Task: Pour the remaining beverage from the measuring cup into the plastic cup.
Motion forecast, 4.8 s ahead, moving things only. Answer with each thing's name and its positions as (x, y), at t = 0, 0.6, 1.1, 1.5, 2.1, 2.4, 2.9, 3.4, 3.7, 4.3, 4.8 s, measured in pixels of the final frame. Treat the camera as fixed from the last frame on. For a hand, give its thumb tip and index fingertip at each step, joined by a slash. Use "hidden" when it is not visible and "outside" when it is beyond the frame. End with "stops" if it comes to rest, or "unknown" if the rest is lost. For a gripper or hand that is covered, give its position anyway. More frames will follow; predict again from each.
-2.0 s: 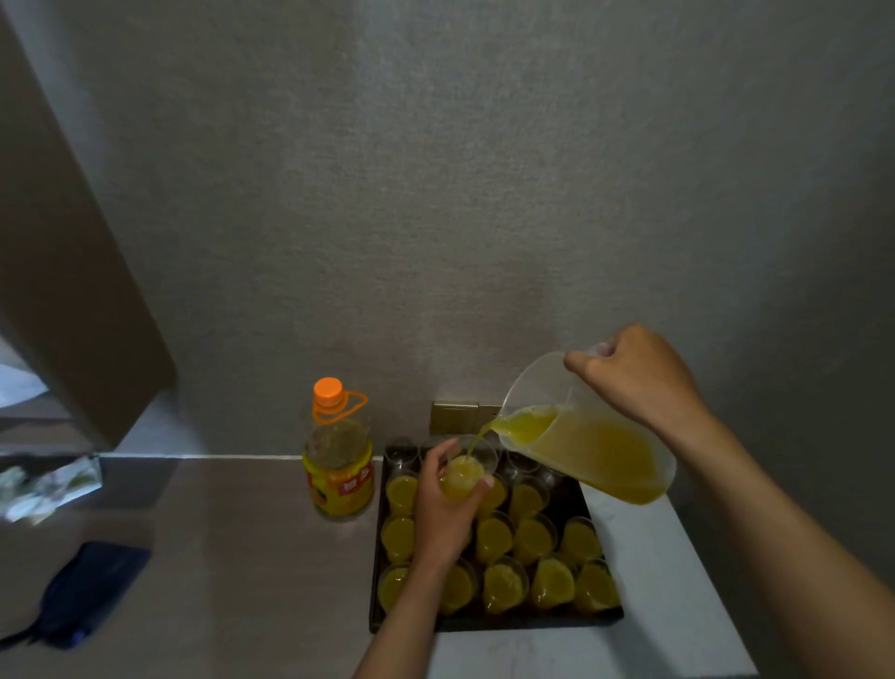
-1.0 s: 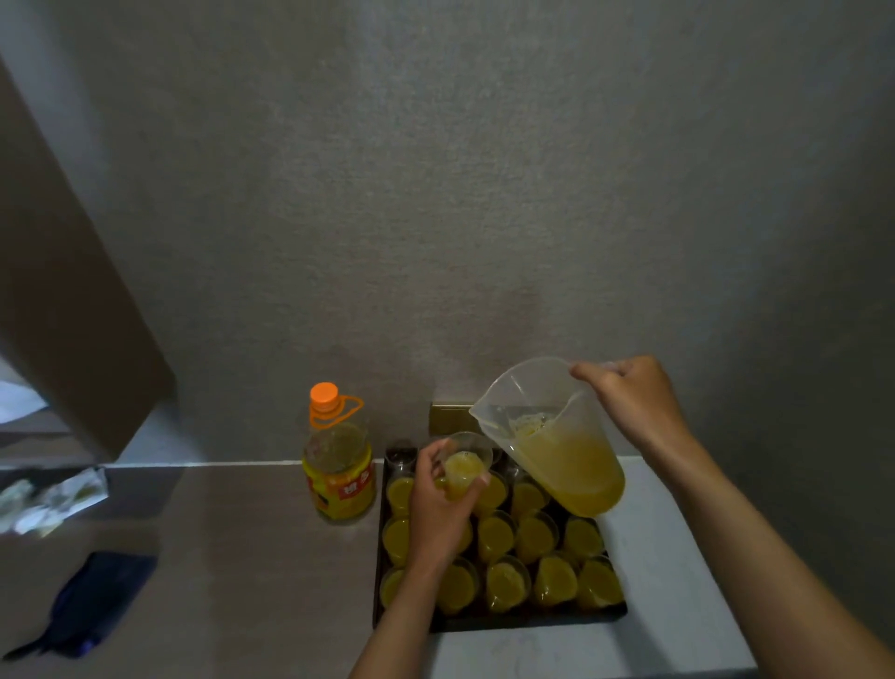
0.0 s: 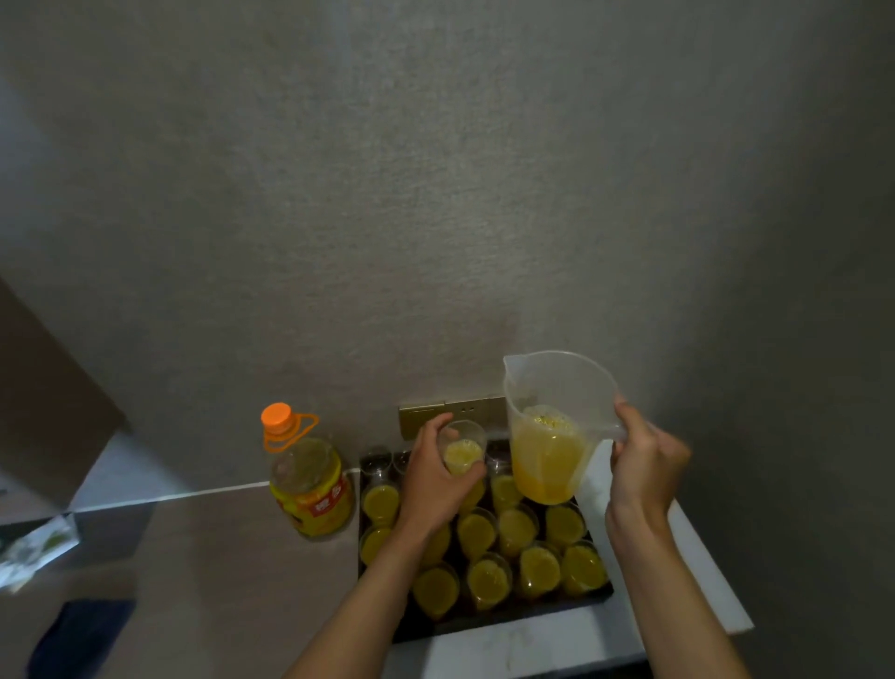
clear measuring jug: (557, 424) (627, 422) (674, 414) (675, 415) (671, 414) (651, 416) (570, 418) (486, 426) (482, 429) (486, 437) (484, 448)
small clear plastic cup: (461, 448) (527, 446) (554, 464) (555, 480) (544, 488) stops
left hand: (486, 462)/(454, 414) (542, 469)/(529, 426) (559, 482)/(562, 443) (562, 480)/(569, 457) (547, 489)/(561, 459) (547, 483)/(557, 457) (480, 464)/(482, 441) (405, 460)/(391, 438) (405, 462)/(375, 437) (391, 470)/(371, 442) (391, 461)/(376, 431)
right hand: (616, 401)/(616, 441) (686, 405)/(670, 432) (737, 399)/(721, 425) (733, 400)/(714, 430) (727, 399)/(709, 422) (707, 396)/(692, 429) (618, 397)/(625, 440) (539, 403)/(541, 448) (534, 406)/(530, 449) (536, 414)/(532, 455) (534, 419)/(531, 468)

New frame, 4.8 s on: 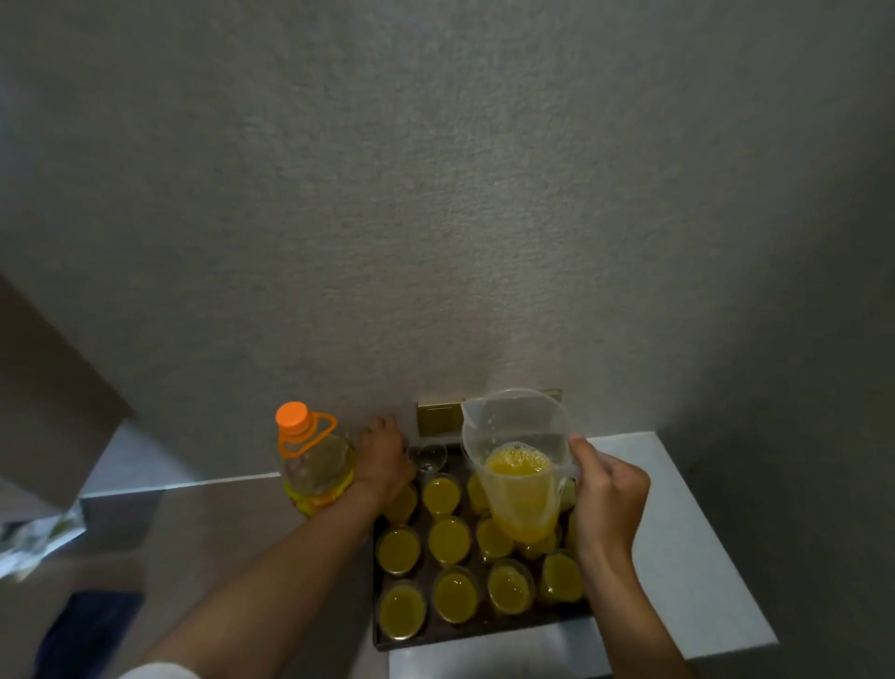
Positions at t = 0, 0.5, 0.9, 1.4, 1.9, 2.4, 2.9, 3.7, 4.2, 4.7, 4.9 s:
clear measuring jug: (520, 463) (506, 484) (490, 492) (491, 471) (511, 458) (515, 450) stops
small clear plastic cup: (397, 456) (400, 456) (389, 472) (388, 464) (404, 469) (409, 471) (413, 475) (417, 476) (414, 481) stops
left hand: (408, 460)/(393, 428) (424, 467)/(395, 428) (412, 490)/(368, 446) (413, 479)/(367, 435) (425, 487)/(379, 444) (431, 492)/(386, 446) (436, 492)/(393, 449) (438, 492)/(398, 449) (439, 493)/(397, 450) stops
right hand: (576, 435)/(571, 489) (564, 447)/(561, 501) (548, 431)/(556, 483) (512, 374)/(563, 438) (500, 364)/(548, 408) (494, 360)/(542, 396) (495, 357)/(544, 391) (499, 354)/(543, 392) (496, 358)/(541, 393) stops

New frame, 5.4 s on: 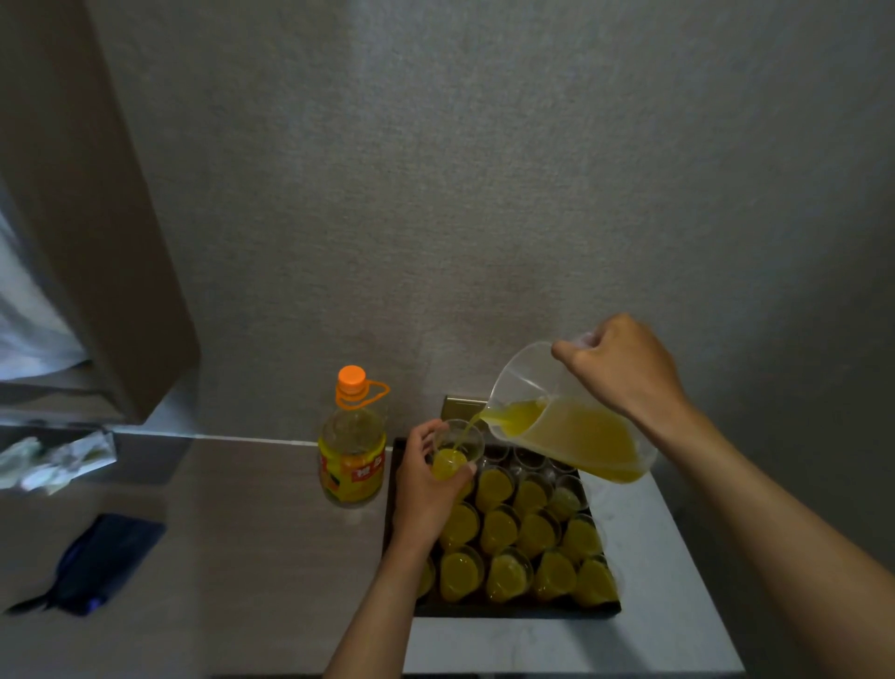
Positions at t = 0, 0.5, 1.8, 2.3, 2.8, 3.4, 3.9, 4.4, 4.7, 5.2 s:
clear measuring jug: (571, 414) (571, 418) (537, 425) (537, 435) (532, 448) (543, 452) (549, 451) (553, 453) (554, 459) (560, 468)
small clear plastic cup: (456, 448) (454, 449) (453, 447) (447, 442) (427, 438) (418, 426) (413, 445) (410, 454) (408, 457) hidden
left hand: (475, 465)/(444, 421) (472, 468)/(442, 424) (472, 463)/(440, 419) (462, 459)/(432, 415) (448, 450)/(422, 410) (429, 441)/(414, 411) (419, 457)/(404, 433) (423, 461)/(397, 432) (425, 465)/(388, 434) (434, 462)/(427, 433)
right hand: (556, 343)/(595, 371) (558, 344)/(593, 372) (562, 362)/(586, 399) (595, 403)/(596, 442) (589, 429)/(586, 469) (596, 437)/(585, 474) (602, 434)/(585, 466) (603, 439)/(592, 470) (604, 443)/(593, 474) (611, 449)/(593, 480)

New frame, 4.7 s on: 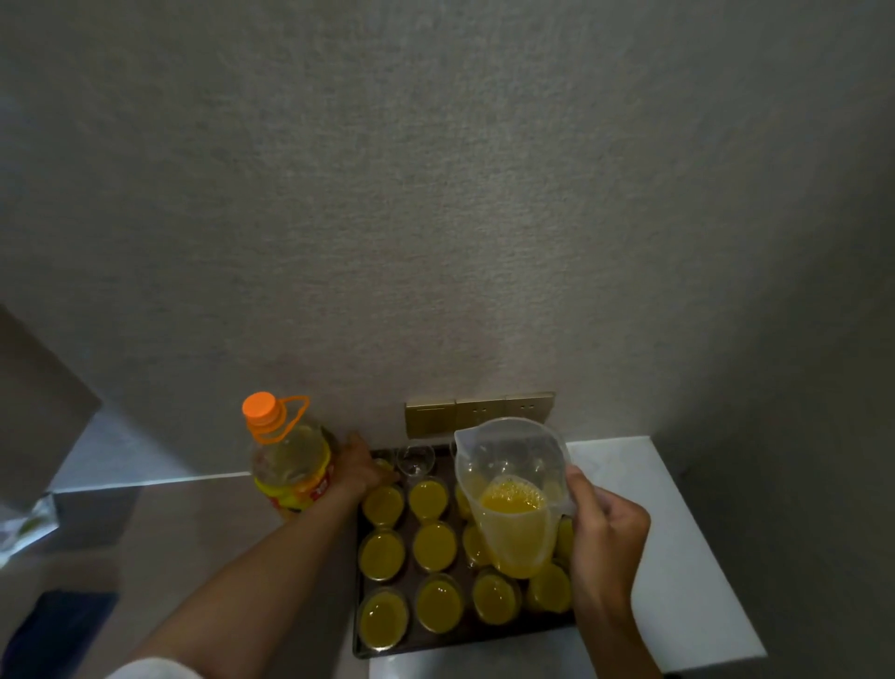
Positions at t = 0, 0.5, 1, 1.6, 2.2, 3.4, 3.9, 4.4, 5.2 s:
clear measuring jug: (513, 494) (521, 505) (533, 521) (537, 529) (521, 536) (486, 488) (484, 479) (502, 460) (505, 460)
small clear plastic cup: (380, 469) hidden hidden hidden hidden hidden hidden hidden (335, 508)
small clear plastic cup: (415, 462) (415, 462) (415, 462) (421, 458) (400, 446) (383, 470) (379, 481) (390, 481) (404, 481)
left hand: (398, 478)/(357, 444) (403, 478)/(392, 445) (412, 477)/(412, 454) (399, 471)/(409, 473) (412, 463)/(386, 469) (404, 486)/(366, 442) (407, 495)/(367, 451) (417, 497)/(377, 455) (432, 498)/(394, 453)
right hand: (573, 466)/(559, 512) (582, 474)/(561, 517) (590, 491)/(573, 531) (594, 497)/(577, 540) (578, 501)/(566, 554) (520, 414)/(553, 473) (485, 390)/(528, 435) (488, 370)/(537, 409) (486, 368)/(531, 405)

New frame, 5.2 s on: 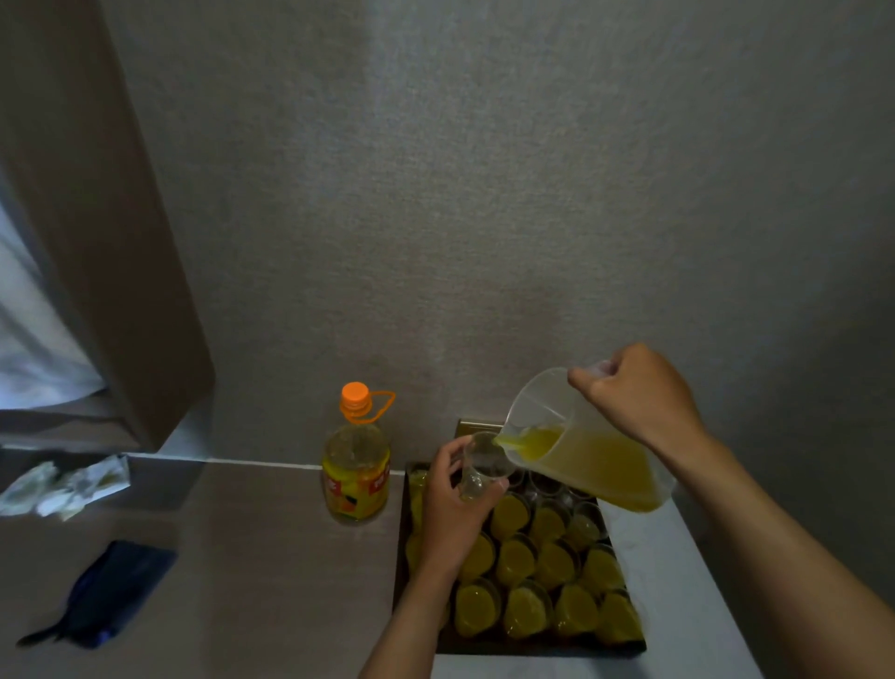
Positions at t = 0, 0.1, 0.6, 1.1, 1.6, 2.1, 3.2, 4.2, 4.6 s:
small clear plastic cup: (482, 465) (483, 465) (479, 469) (478, 469) (475, 473) stops
left hand: (503, 484)/(473, 442) (503, 485)/(473, 444) (501, 485)/(470, 446) (499, 483)/(469, 445) (498, 487)/(464, 447) (496, 490)/(465, 449) (492, 495)/(461, 454) stops

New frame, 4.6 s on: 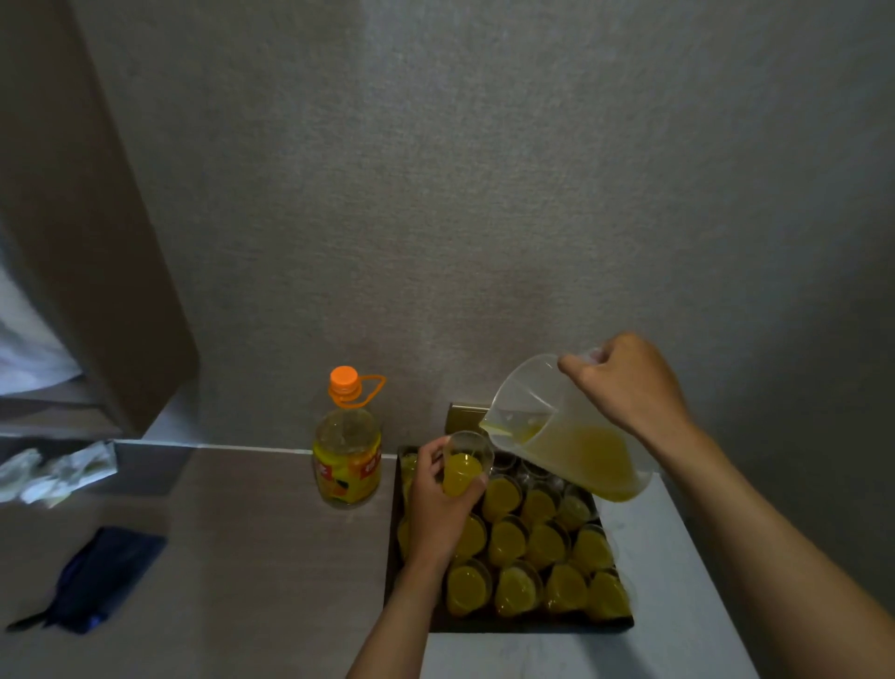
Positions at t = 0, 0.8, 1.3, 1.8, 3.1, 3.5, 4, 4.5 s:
clear measuring jug: (568, 427) (567, 415) (594, 411) (608, 427) (636, 427) (634, 430) (646, 435) (661, 449)
small clear plastic cup: (466, 463) (458, 441) (462, 426) (469, 427) (465, 458) (467, 456) hidden hidden
left hand: (485, 479)/(455, 442) (473, 457)/(444, 423) (475, 439)/(452, 398) (486, 444)/(466, 409) (479, 467)/(456, 446) (483, 469)/(457, 446) (506, 458)/(478, 438) (520, 470)/(481, 444)
right hand: (563, 357)/(597, 384) (615, 357)/(629, 400) (658, 383)/(654, 415) (668, 416)/(665, 454) (688, 426)/(685, 458) (689, 427)/(677, 460) (694, 433)/(690, 463) (718, 439)/(701, 480)

